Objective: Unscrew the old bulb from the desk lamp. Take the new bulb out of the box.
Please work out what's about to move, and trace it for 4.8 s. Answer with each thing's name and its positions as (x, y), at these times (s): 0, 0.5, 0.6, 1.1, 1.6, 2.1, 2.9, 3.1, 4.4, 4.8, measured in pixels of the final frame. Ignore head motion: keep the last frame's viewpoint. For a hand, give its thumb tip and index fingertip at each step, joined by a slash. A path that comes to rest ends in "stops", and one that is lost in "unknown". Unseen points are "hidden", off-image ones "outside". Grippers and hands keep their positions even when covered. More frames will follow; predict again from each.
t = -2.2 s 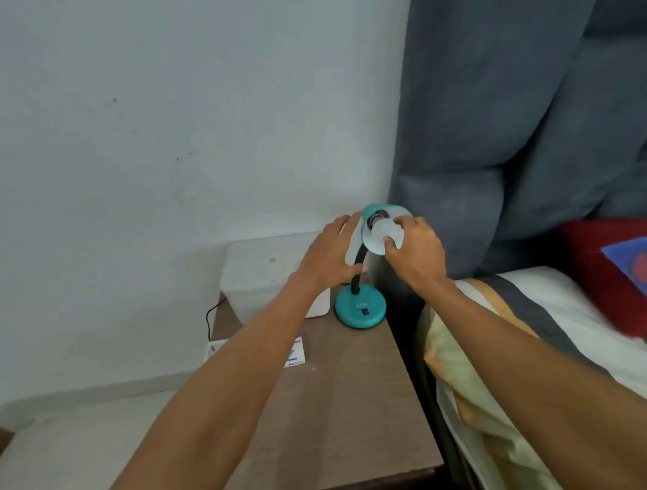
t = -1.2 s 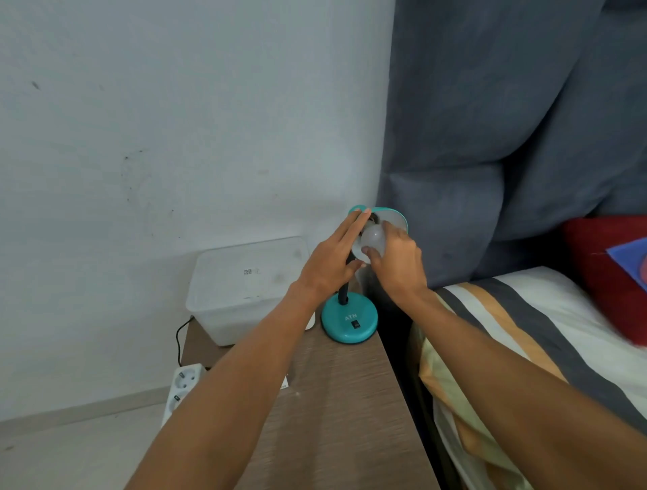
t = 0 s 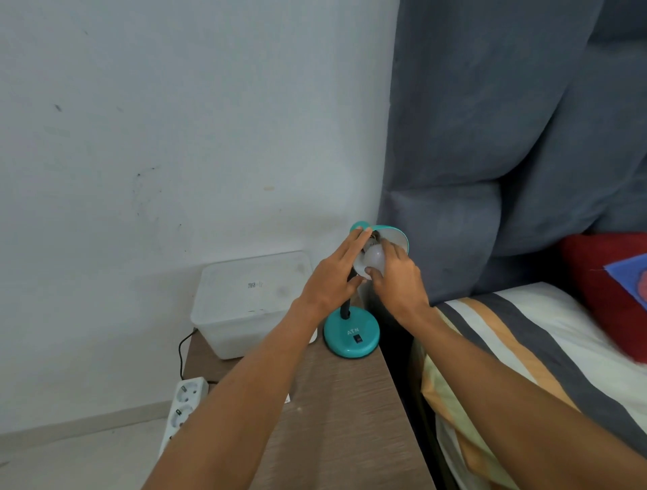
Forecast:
white light bulb (old): (375, 256) (374, 255) (375, 254) (373, 254) (375, 254) (372, 253) (376, 254) (377, 256) (322, 387) (312, 388)
small purple and white bulb carton: (288, 398) (288, 398) (288, 398) (288, 398) (288, 398) (288, 398) (288, 398) (288, 398) (288, 398) (264, 383)
left hand: (368, 275)/(367, 230) (365, 277)/(365, 229) (365, 276)/(366, 230) (365, 277)/(365, 230) (365, 276)/(365, 230) (364, 276)/(364, 229) (364, 276)/(366, 230) (364, 275)/(366, 230) (290, 388)/(255, 334) (282, 396)/(253, 350)
right hand: (371, 271)/(382, 236) (377, 277)/(374, 237) (371, 270)/(383, 233) (379, 277)/(373, 237) (370, 270)/(384, 239) (374, 276)/(374, 237) (380, 277)/(381, 241) (377, 272)/(380, 241) (320, 388)/(328, 378) (301, 374)/(313, 345)

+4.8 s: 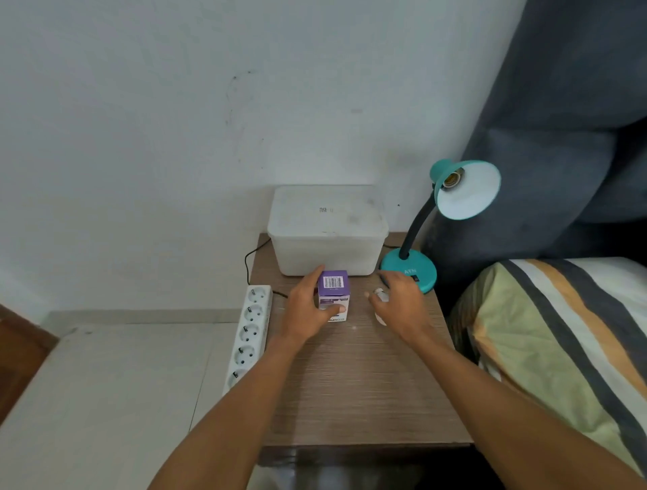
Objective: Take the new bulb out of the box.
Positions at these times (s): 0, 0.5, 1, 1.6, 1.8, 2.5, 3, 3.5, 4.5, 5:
white light bulb (new): hidden hidden hidden (337, 290) (337, 290) (337, 284) (342, 262) (356, 286) (362, 309) (361, 315)
right hand: (366, 295)/(378, 273) (339, 291)/(330, 278) (335, 287)/(331, 282) (336, 278)/(340, 267) (338, 290)/(333, 278) (330, 289)/(329, 279) (345, 237)/(343, 226) (347, 244)/(344, 252) (339, 284)/(343, 282) (339, 290)/(344, 288)

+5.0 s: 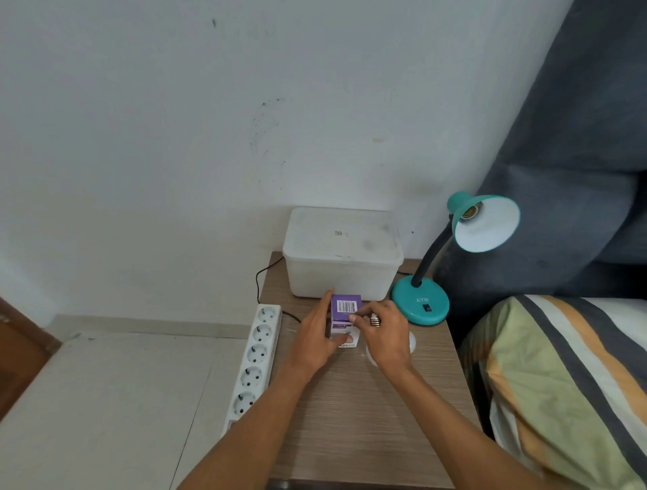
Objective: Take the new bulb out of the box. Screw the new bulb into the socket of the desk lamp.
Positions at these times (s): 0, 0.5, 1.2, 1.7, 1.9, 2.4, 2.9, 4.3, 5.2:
white light bulb (new): (373, 343) (377, 338) (412, 324) (509, 251) (510, 236) (492, 224) (483, 224) stops
small purple and white bulb carton: (346, 320) (345, 301) (349, 285) stops
left hand: (353, 338)/(330, 289) (349, 318)/(332, 278) (367, 312)/(330, 269) (461, 269)/(453, 212) (469, 261)/(475, 191) (471, 249)/(481, 194) stops
right hand: (351, 316)/(357, 314) (373, 308)/(376, 303) (419, 296)/(426, 294) (514, 235)/(523, 230) (514, 225)/(515, 224) (482, 241)/(504, 211) (478, 250)/(492, 212) (476, 231)/(500, 212) (483, 224)/(503, 216)

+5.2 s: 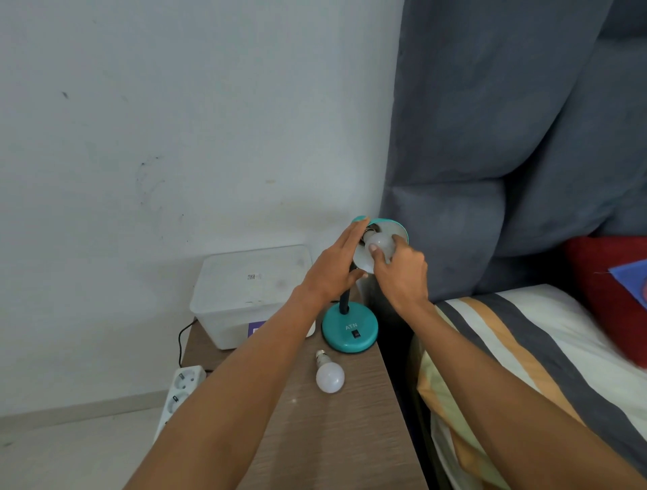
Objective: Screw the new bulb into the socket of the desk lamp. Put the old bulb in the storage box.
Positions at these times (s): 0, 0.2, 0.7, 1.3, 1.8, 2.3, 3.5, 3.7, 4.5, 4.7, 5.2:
white storage box lid: (252, 278) (252, 278) (252, 278) (252, 278) (252, 278) (252, 278) (252, 278) (252, 279) (248, 268) (243, 270) (256, 400)
left hand: (370, 272)/(365, 221) (367, 274)/(367, 221) (366, 272)/(365, 221) (370, 272)/(365, 222) (368, 273)/(365, 222) (370, 275)/(367, 222) (233, 287)/(212, 267) (228, 288)/(203, 271) (224, 279)/(196, 260) (217, 286)/(186, 264) (225, 431)/(185, 397)
right hand: (374, 248)/(393, 237) (370, 253)/(379, 230) (366, 255)/(379, 232) (375, 245)/(389, 231) (371, 245)/(389, 231) (365, 258)/(380, 231) (283, 278)/(297, 258) (279, 283)/(299, 262) (274, 269)/(297, 247) (274, 275)/(297, 250) (290, 409)/(318, 369)

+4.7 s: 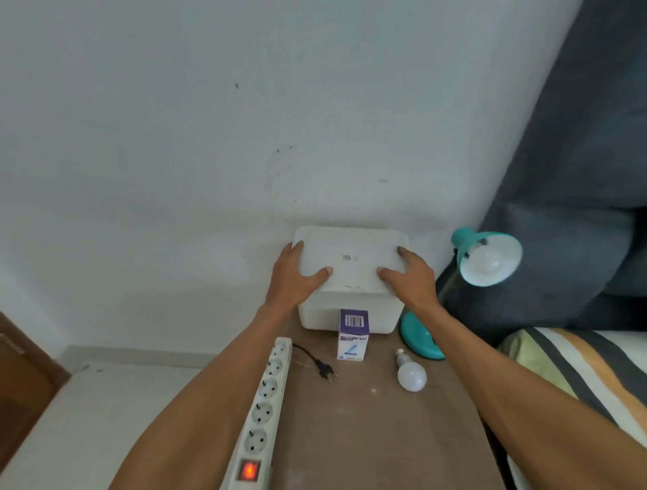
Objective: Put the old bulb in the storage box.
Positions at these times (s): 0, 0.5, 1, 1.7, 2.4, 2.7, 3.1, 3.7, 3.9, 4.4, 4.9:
white light bulb (old): (410, 373) (410, 373) (410, 373) (410, 373) (402, 366) (403, 365) (382, 295) (355, 276) (354, 279) (356, 285) (356, 285)
white storage box lid: (350, 259) (357, 379) (361, 455) stops
left hand: (330, 269)/(300, 244) (334, 399)/(294, 361) (339, 477)/(300, 425) (338, 422)/(302, 380) (343, 292)/(300, 256) (345, 293)/(308, 259) (345, 292)/(314, 261) (345, 290)/(310, 259) (344, 291)/(308, 258) (344, 299)/(312, 262) (353, 445)/(311, 400)
right hand: (380, 268)/(400, 249) (391, 394)/(416, 364) (393, 468)/(420, 435) (405, 423)/(418, 405) (396, 357)/(402, 342) (394, 358)/(400, 344) (373, 289)/(375, 274) (349, 277)/(348, 267) (348, 282)/(347, 271) (369, 264)/(374, 246) (401, 421)/(416, 393)

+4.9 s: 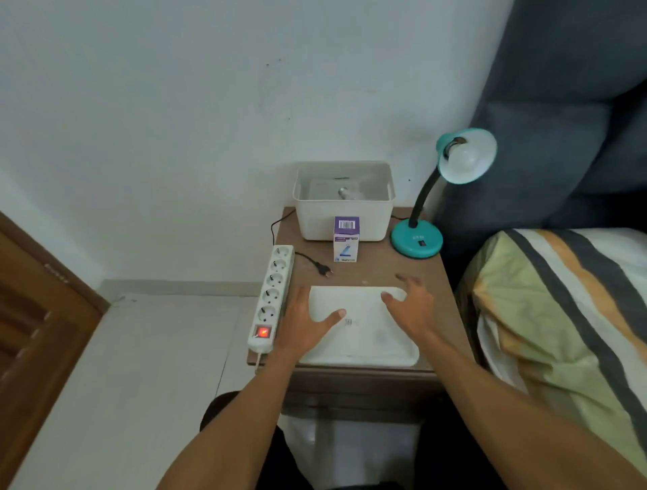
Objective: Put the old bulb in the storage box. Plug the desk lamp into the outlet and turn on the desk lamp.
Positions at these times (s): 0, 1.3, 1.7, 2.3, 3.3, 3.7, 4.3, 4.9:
white storage box lid: (356, 324) (348, 252) (345, 172) (344, 178) stops
black lamp plug with cord: (322, 269) (322, 269) (322, 269) (322, 269) (322, 269) (319, 269) (280, 253) (279, 261)
left hand: (343, 308)/(310, 283) (335, 269)/(296, 240) (332, 183)/(297, 164) (332, 186)/(308, 181) (289, 254)/(266, 233) (287, 308)/(268, 273) stops
right hand: (384, 294)/(397, 275) (377, 265)/(396, 241) (373, 180)/(390, 160) (369, 179)/(384, 166) (309, 237)/(309, 229) (311, 271)/(318, 269) (277, 249)/(279, 245) (276, 262)/(278, 259)

